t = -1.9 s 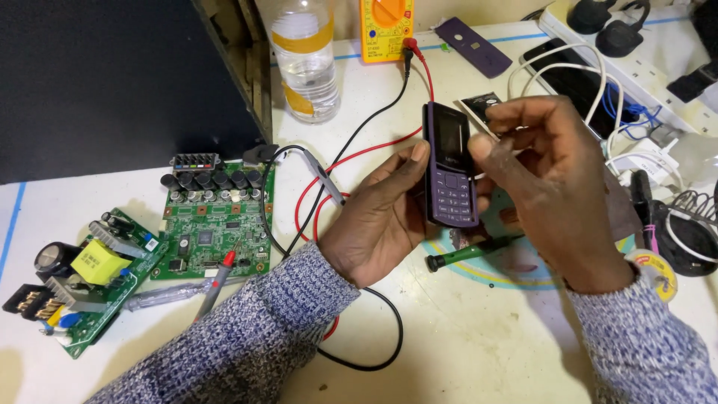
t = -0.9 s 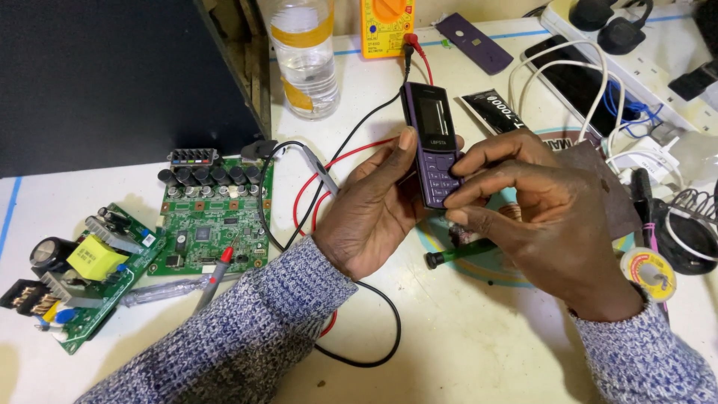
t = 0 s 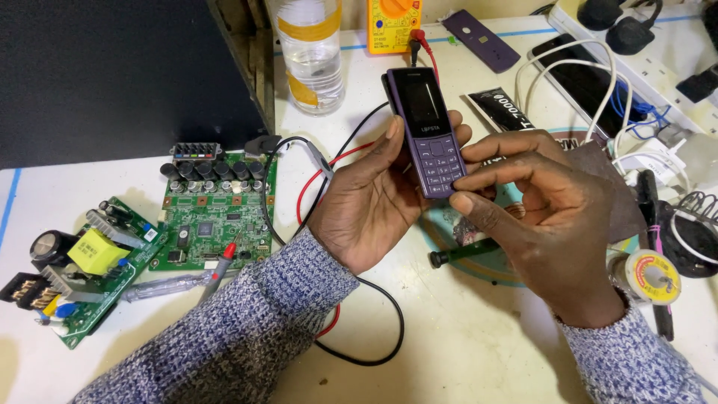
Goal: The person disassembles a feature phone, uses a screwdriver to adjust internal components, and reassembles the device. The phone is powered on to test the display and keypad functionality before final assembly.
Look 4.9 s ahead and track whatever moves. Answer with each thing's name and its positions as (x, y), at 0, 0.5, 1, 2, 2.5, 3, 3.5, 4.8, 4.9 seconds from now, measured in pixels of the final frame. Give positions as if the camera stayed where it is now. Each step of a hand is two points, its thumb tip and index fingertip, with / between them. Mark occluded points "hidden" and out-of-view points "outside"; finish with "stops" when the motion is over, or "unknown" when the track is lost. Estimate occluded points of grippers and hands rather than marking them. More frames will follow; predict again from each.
feature phone body with screen: (424, 134) (426, 136) (424, 144) (414, 154) (413, 154) (417, 156) (418, 157) (417, 171) (418, 171)
purple phone front housing: (427, 134) (427, 136) (426, 144) (415, 154) (414, 154) (429, 151) (460, 137) (464, 153) (464, 155)
rubber phone keypad: (439, 165) (437, 166) (439, 175) (433, 182) (431, 183) (444, 182) (436, 187) (472, 181) (473, 186)
left hand: (395, 127)/(436, 108) (398, 134)/(440, 109) (388, 131)/(434, 116) (405, 131)/(424, 111) (408, 132)/(420, 102) (394, 126)/(430, 131) (413, 128)/(428, 119) (457, 178)/(436, 150) (461, 179)/(444, 149)
right hand: (456, 197)/(466, 182) (448, 193)/(464, 147) (435, 207)/(463, 166) (431, 218)/(443, 187) (412, 218)/(445, 183) (448, 206)/(458, 172) (470, 190)/(473, 151) (492, 179)/(476, 141) (487, 186)/(466, 158)

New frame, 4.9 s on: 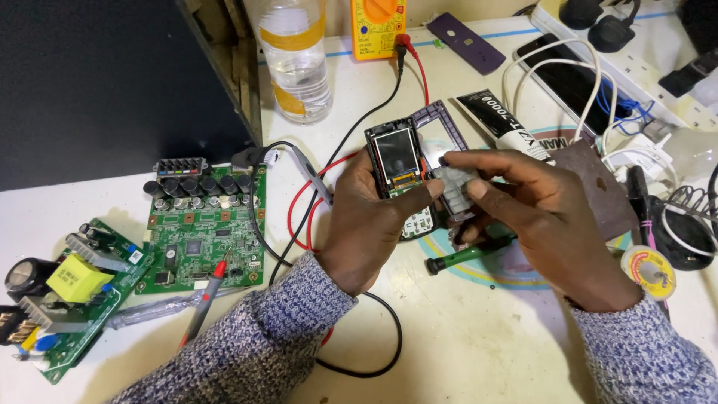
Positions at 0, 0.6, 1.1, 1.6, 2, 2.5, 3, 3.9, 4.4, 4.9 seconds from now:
purple phone front housing: (445, 157) (453, 168) (455, 169) (456, 173) stops
rubber phone keypad: (455, 187) (462, 199) (467, 200) (467, 209) (469, 215) (470, 215) (467, 220) (465, 216) stops
right hand: (469, 187)/(448, 160) (474, 192)/(450, 176) (471, 232)/(454, 174) (486, 197)/(480, 193) (477, 200)/(476, 192) (483, 196)/(484, 192) (474, 201)/(477, 191) (478, 196)/(478, 191) (478, 198)/(478, 190) (465, 205)/(472, 180)

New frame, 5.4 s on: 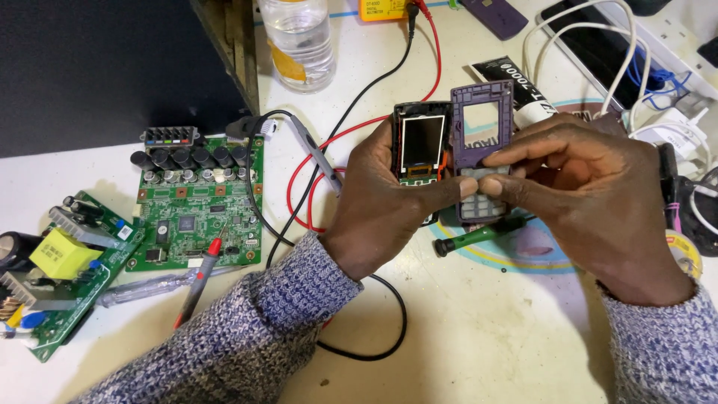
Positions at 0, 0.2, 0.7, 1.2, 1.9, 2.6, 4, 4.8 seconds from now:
feature phone body with screen: (421, 160) (413, 159) (411, 164) (398, 158) (417, 172) (397, 161) (397, 165) (413, 154)
purple phone front housing: (482, 154) (477, 148) (477, 154) (463, 140) (466, 127) (464, 141) (469, 132) (441, 143)
rubber phone keypad: (482, 195) (478, 188) (472, 193) (464, 175) (473, 157) (482, 169) (478, 165) (454, 174)
left hand: (477, 181)/(454, 133) (471, 176)/(451, 136) (465, 169)/(455, 135) (450, 154)/(437, 122) (470, 176)/(449, 151) (353, 105)/(402, 108) (406, 134)/(400, 128) (388, 127)/(389, 122)
right hand: (482, 181)/(492, 157) (490, 184)/(498, 104) (491, 165)/(501, 146) (472, 185)/(486, 148) (473, 172)/(475, 148) (504, 151)/(460, 154) (507, 154)/(466, 130) (463, 172)/(442, 150)

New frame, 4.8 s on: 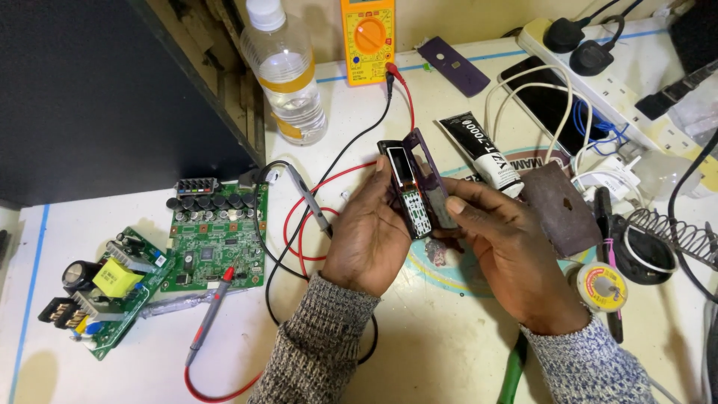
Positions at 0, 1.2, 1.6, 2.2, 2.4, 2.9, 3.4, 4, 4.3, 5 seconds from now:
feature phone body with screen: (406, 189) (408, 180) (411, 179) (409, 187) (399, 179) (398, 177) (381, 187) (396, 196) (453, 217) (465, 229)
purple phone front housing: (431, 180) (417, 178) (419, 177) (410, 187) (399, 179) (398, 177) (381, 187) (396, 196) (453, 219) (465, 232)
rubber phone keypad: (443, 206) hidden hidden (421, 214) (411, 208) (414, 206) (399, 215) (416, 225) (428, 235) (458, 262)
left hand: (384, 166)/(386, 162) (399, 158)/(394, 156) (407, 162)/(402, 145) (399, 160)/(416, 144) (384, 148)/(411, 129) (377, 152)/(402, 136) (380, 148)/(394, 169) (410, 158)/(402, 166) (480, 220)/(447, 183) (450, 193)/(454, 207)
right hand: (450, 206)/(433, 185) (427, 217)/(424, 174) (428, 216)/(431, 160) (409, 231)/(421, 171) (434, 208)/(431, 212) (399, 240)/(421, 216) (416, 219)/(410, 229) (426, 215)/(426, 237) (482, 181)/(481, 200) (490, 190)/(491, 205)

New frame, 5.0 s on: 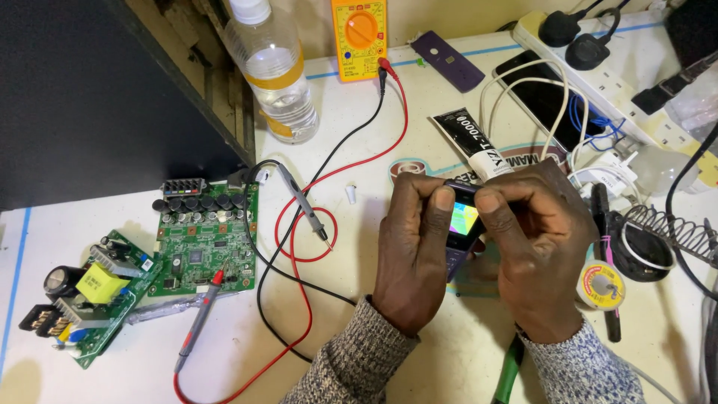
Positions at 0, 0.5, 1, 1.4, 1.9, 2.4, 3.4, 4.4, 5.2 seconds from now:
feature phone body with screen: (459, 228) (464, 231) (464, 241) (433, 219) (434, 237) (447, 221) (410, 167) (443, 187) (444, 193)
purple phone front housing: (459, 230) (463, 232) (463, 243) (431, 216) (432, 237) (447, 221) (410, 167) (443, 187) (444, 193)
rubber phone keypad: (452, 261) hidden hidden hidden hidden (449, 256) (430, 187) (464, 162) (455, 165)
left hand: (443, 191)/(447, 205) (439, 198)/(461, 192) (440, 190)/(463, 190) (421, 190)/(425, 185) (422, 173)/(425, 193) (422, 172)/(432, 182) (395, 170)/(394, 163) (452, 208)/(438, 154) (448, 205)/(444, 146)
right hand: (484, 187)/(485, 202) (467, 209)/(478, 207) (469, 203)/(486, 224) (433, 220)/(449, 201) (439, 216)/(449, 209) (464, 199)/(465, 188) (446, 214)/(476, 168) (491, 185)/(493, 158) (470, 183)/(474, 159)

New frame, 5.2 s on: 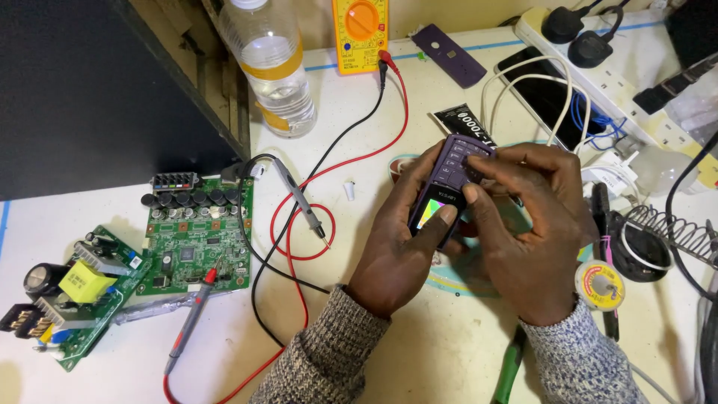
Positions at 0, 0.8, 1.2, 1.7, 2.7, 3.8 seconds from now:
feature phone body with screen: (448, 192) (451, 192) (428, 186) (420, 182) (434, 190) (437, 193)
purple phone front housing: (448, 192) (451, 192) (428, 186) (420, 182) (435, 190) (437, 193)
rubber phone keypad: (460, 163) (463, 168) (432, 154) (422, 152) (445, 163) (443, 163)
green screwdriver: (510, 364) (510, 364) (510, 364) (423, 326) (576, 178) (556, 185)
left hand: (452, 204)/(448, 143) (454, 207)/(450, 150) (441, 198)/(418, 150) (388, 145)/(454, 151) (407, 153)/(470, 164) (409, 156)/(473, 162)
right hand: (474, 181)/(480, 157) (467, 193)/(451, 189) (568, 290)/(516, 262) (495, 301)/(460, 285) (504, 186)/(534, 164) (501, 185)/(543, 165)

